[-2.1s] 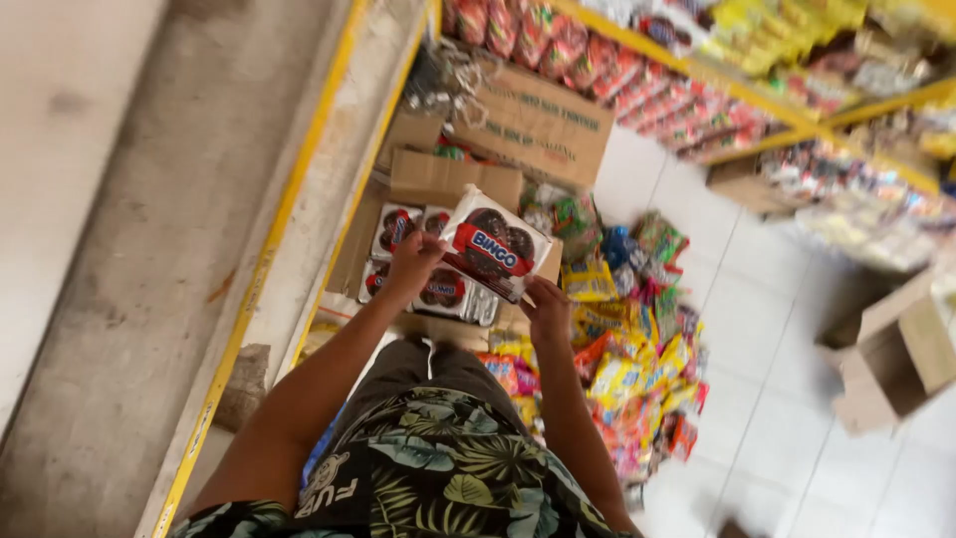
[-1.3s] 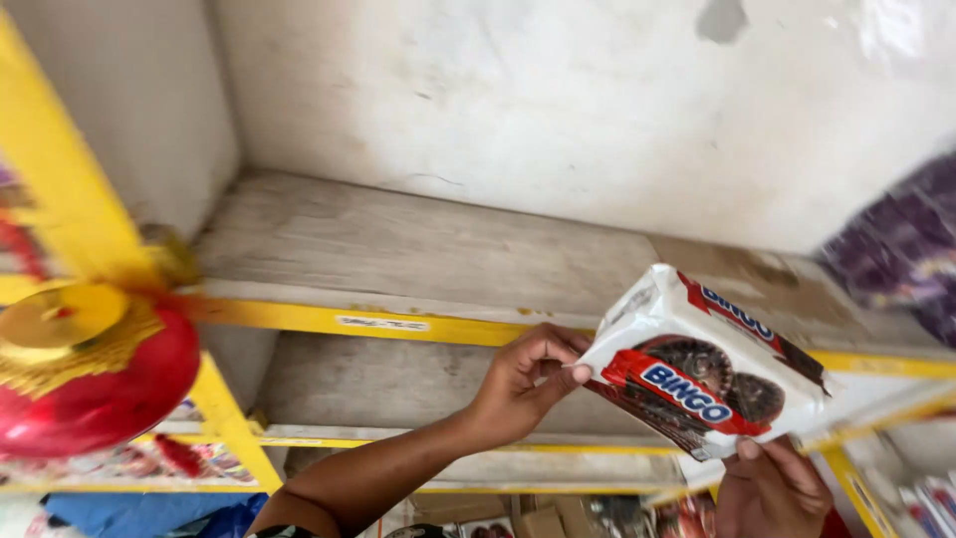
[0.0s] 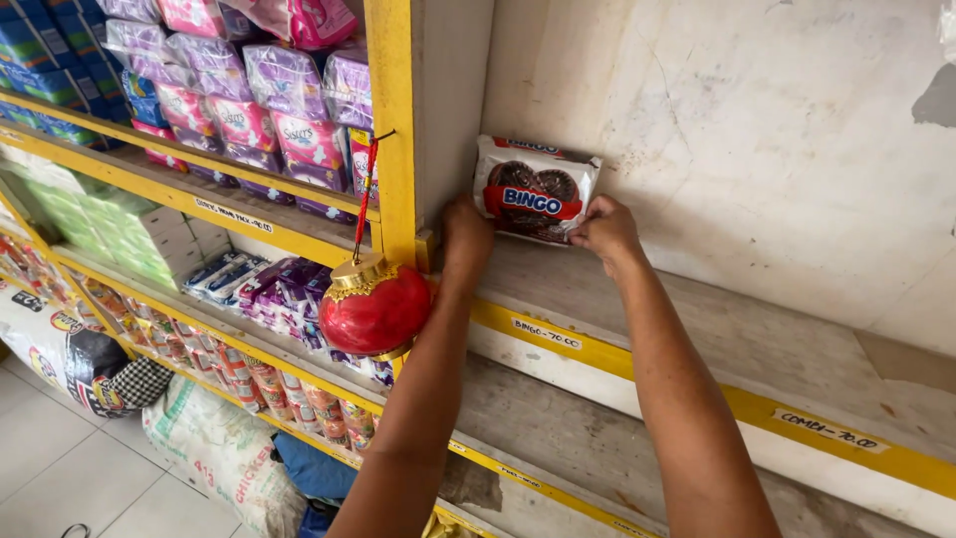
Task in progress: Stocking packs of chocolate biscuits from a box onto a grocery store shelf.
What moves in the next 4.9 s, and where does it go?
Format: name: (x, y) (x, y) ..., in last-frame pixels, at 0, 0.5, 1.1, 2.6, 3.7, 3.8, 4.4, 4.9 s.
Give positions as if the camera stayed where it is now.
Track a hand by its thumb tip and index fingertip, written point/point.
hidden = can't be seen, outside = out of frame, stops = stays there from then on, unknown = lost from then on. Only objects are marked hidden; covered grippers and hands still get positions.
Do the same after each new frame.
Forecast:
left hand: (491, 217)/(475, 208) (484, 239)/(472, 234) (459, 282)/(453, 282) outside outside outside outside outside
right hand: (581, 225)/(580, 221) (571, 233)/(569, 227) (569, 260)/(557, 240) outside outside outside outside outside

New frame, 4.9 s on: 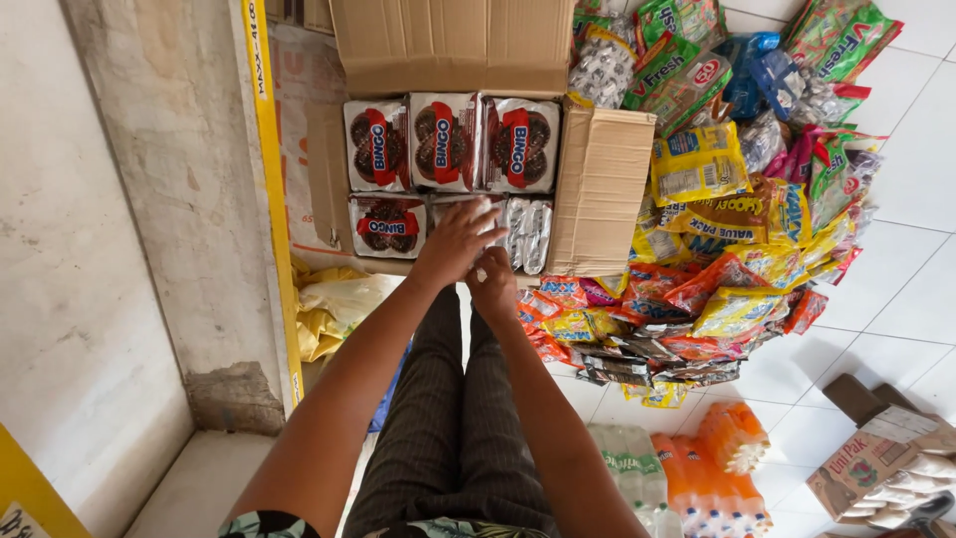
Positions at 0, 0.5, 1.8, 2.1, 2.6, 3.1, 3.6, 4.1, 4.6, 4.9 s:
Bingo chocolate biscuit pack: (460, 221) (472, 238) (480, 257) (459, 229) hidden hidden hidden hidden hidden hidden
left hand: (473, 236)/(508, 218) (474, 249)/(469, 229) (422, 279)/(424, 277) (348, 294)/(359, 290) unknown
right hand: (473, 266)/(477, 262) (521, 240)/(534, 223) (532, 273)/(528, 273) (550, 285)/(543, 280) unknown

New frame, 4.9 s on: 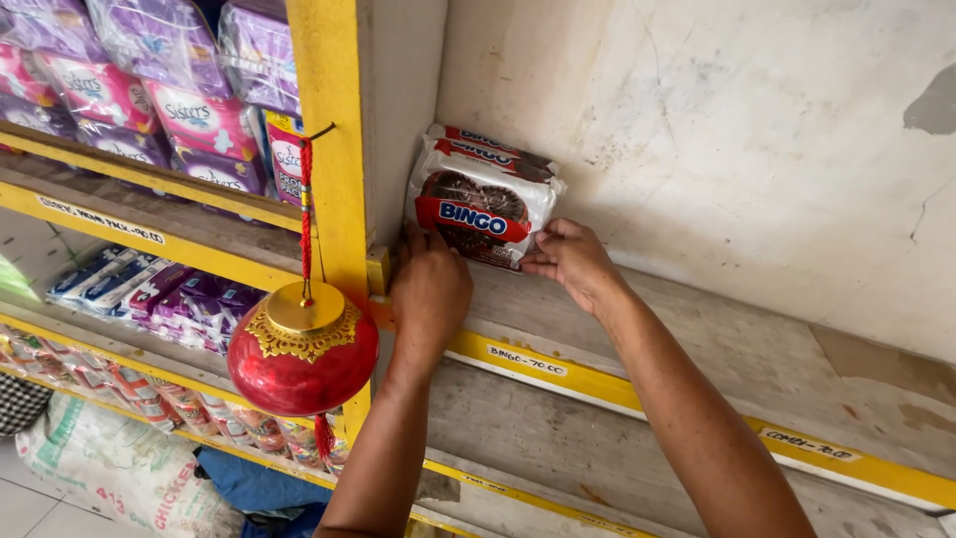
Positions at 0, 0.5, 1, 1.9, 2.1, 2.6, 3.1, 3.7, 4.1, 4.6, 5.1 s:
left hand: (451, 253)/(432, 232) (452, 258)/(439, 243) (572, 300)/(572, 286) outside outside outside outside outside outside outside outside
right hand: (537, 236)/(531, 237) (533, 239)/(529, 237) (660, 298)/(644, 287) outside outside outside outside outside outside outside outside

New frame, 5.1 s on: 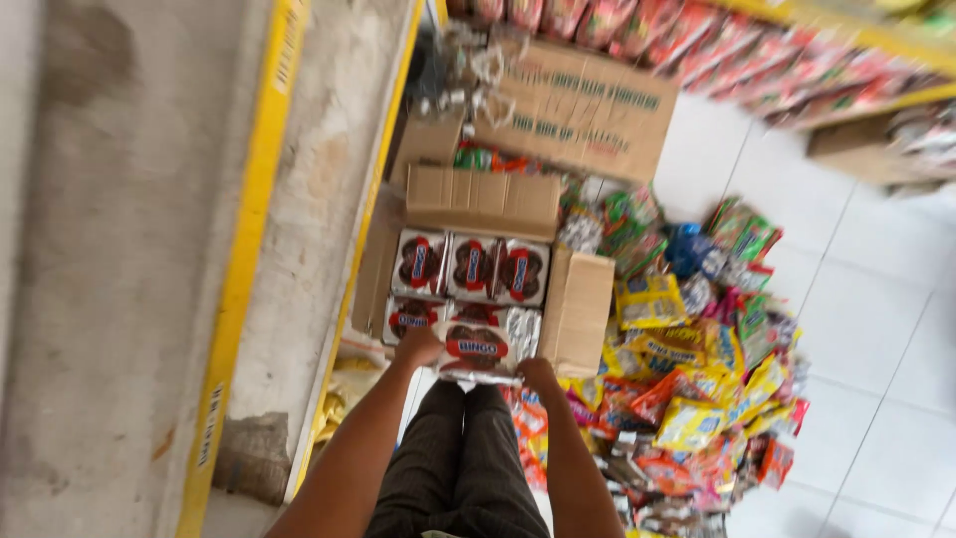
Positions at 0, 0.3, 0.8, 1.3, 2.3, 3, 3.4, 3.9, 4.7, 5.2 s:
Bingo chocolate biscuit pack: (478, 345) (484, 308) (450, 252) hidden outside outside outside outside stops
left hand: (443, 345)/(435, 345) (424, 336)/(420, 329) outside unknown
right hand: (523, 381)/(516, 374) (533, 348)/(530, 357) (565, 359)/(550, 362) unknown

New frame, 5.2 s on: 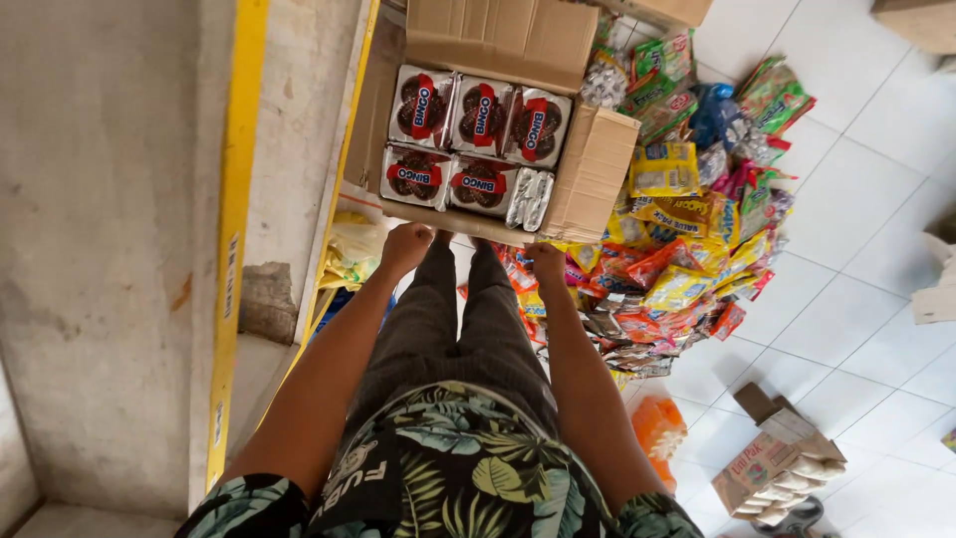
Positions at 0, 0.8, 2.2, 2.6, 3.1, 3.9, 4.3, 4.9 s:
Bingo chocolate biscuit pack: (480, 185) (480, 185) (461, 195) (475, 197) (522, 143) hidden outside outside
left hand: (429, 229)/(429, 233) (430, 219)/(423, 220) (438, 161)/(440, 165) (449, 172)/(444, 173) (449, 140)/(443, 135) outside outside outside
right hand: (528, 245)/(525, 248) (444, 214)/(443, 214) (492, 202)/(488, 203) (507, 209)/(505, 208) (591, 176)/(586, 177) unknown

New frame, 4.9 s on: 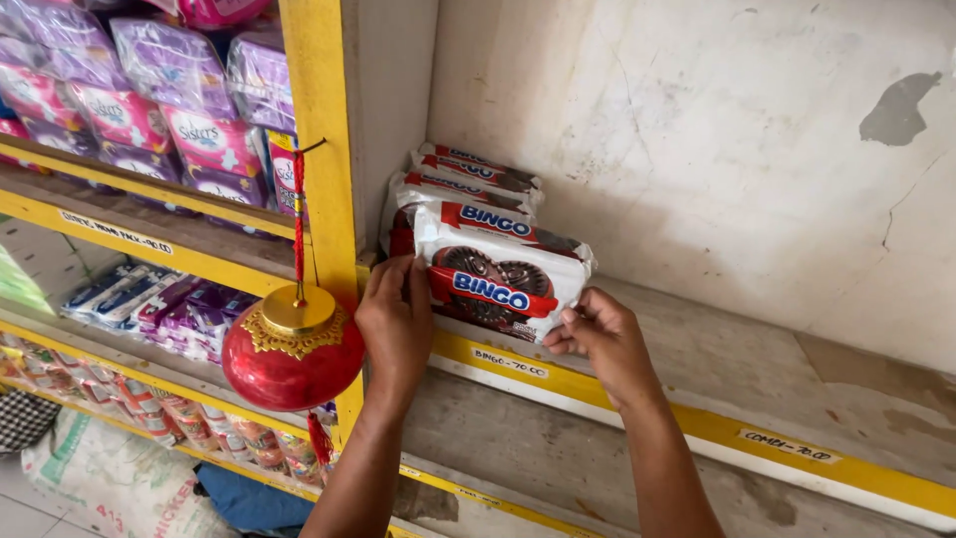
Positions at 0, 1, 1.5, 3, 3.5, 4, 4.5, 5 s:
Bingo chocolate biscuit pack: (497, 276) (450, 261) (466, 249) hidden hidden hidden hidden hidden
left hand: (418, 265)/(416, 262) (432, 307)/(405, 277) (554, 404)/(561, 398) outside outside outside outside outside
right hand: (564, 312)/(557, 311) (511, 283)/(501, 286) (601, 354)/(610, 351) outside outside outside outside outside

